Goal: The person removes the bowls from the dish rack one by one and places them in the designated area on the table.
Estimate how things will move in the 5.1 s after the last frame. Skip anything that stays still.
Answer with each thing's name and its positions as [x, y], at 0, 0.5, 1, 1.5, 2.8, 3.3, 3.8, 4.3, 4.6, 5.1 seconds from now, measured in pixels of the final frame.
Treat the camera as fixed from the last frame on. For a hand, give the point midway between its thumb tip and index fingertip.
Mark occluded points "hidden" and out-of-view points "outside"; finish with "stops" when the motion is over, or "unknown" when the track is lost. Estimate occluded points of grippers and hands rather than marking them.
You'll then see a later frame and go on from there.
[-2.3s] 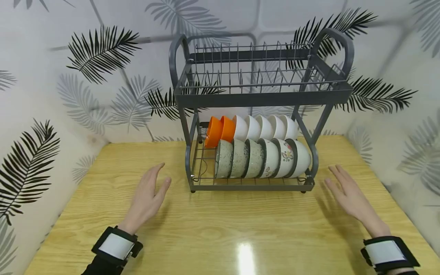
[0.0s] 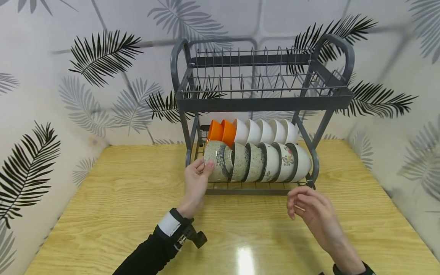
speckled gray-green bowl: [217, 161] [217, 159] [244, 191] [249, 204] [166, 208] [162, 181] [160, 166] [164, 159] stops
left hand: [215, 157] [216, 166] [242, 205] [249, 214] [162, 193] [156, 178] [157, 166] [163, 160] stops
right hand: [290, 190] [273, 181] [262, 174] [254, 187] [242, 202] [247, 204] [249, 204] [250, 205] [250, 205] [251, 193]

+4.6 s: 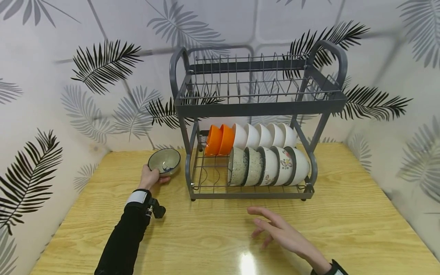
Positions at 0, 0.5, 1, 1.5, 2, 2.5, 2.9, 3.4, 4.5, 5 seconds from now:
speckled gray-green bowl: [237, 167] [237, 167] [237, 167] [237, 165] [237, 164] [237, 163] [236, 163] [216, 163] [238, 203] [234, 205]
left hand: [163, 164] [161, 164] [163, 167] [174, 166] [180, 168] [181, 168] [179, 168] [184, 171] [234, 219] [231, 220]
right hand: [250, 208] [250, 197] [230, 166] [226, 154] [226, 151] [225, 151] [220, 146] [223, 146] [246, 177] [243, 179]

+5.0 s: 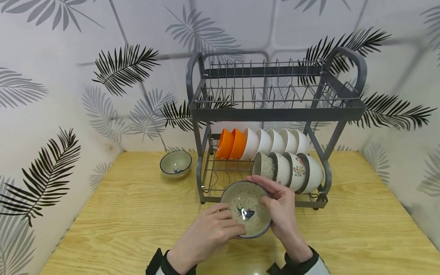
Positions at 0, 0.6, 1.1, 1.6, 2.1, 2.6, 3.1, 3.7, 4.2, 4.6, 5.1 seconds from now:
speckled gray-green bowl: [246, 209] [227, 196] [189, 176] [173, 164] [173, 154] [175, 158] stops
left hand: [241, 225] [227, 215] [199, 195] [188, 178] [185, 164] [189, 168] [189, 167] [189, 166] [192, 165] [195, 165] [200, 166]
right hand: [254, 184] [260, 173] [268, 171] [268, 172] [266, 173] [265, 174] [264, 174] [260, 175] [258, 176] [252, 171] [252, 159]

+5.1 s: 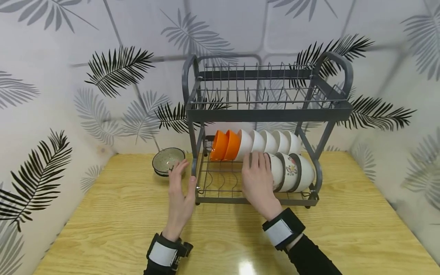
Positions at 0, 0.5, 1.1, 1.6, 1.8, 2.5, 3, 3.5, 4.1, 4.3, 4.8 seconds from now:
speckled gray-green bowl: [256, 168] [254, 167] [252, 167] [238, 168] [233, 172] [243, 196] [238, 198] [233, 195] [216, 187] [207, 182] [177, 171]
left hand: [195, 167] [198, 168] [202, 168] [200, 169] [206, 173] [248, 214] [243, 215] [238, 213] [221, 199] [210, 193] [184, 178]
right hand: [246, 159] [243, 156] [232, 159] [230, 156] [239, 157] [252, 175] [246, 179] [241, 178] [246, 166] stops

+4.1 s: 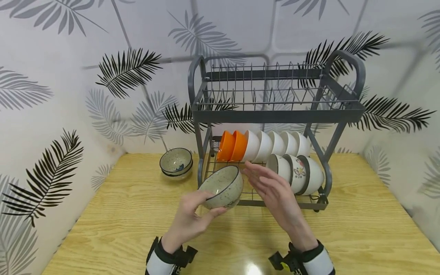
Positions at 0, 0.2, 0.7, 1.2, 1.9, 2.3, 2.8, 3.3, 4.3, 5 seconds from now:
speckled gray-green bowl: [221, 189] [212, 184] [183, 172] [168, 168] [172, 155] stops
left hand: [226, 200] [215, 194] [190, 179] [176, 168] [182, 154] [189, 166] [190, 167] [189, 167] [189, 162] [220, 175]
right hand: [252, 167] [252, 167] [251, 169] [251, 170] [250, 170] [252, 170] [253, 169] [260, 166] [264, 169] [266, 170]

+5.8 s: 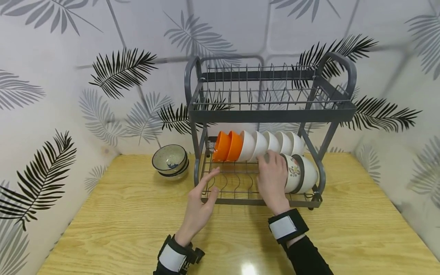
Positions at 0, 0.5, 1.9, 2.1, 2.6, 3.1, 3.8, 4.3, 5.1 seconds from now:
white floral bowl: [275, 168] [275, 168] [273, 169] [272, 168] [271, 168] [264, 172] [253, 197] [241, 204] [217, 194]
left hand: [220, 175] [221, 176] [218, 176] [217, 175] [216, 175] [216, 175] [254, 216] [248, 220] [224, 213]
right hand: [258, 161] [260, 159] [258, 158] [259, 158] [258, 155] [261, 156] [258, 178] [249, 185] [247, 173]

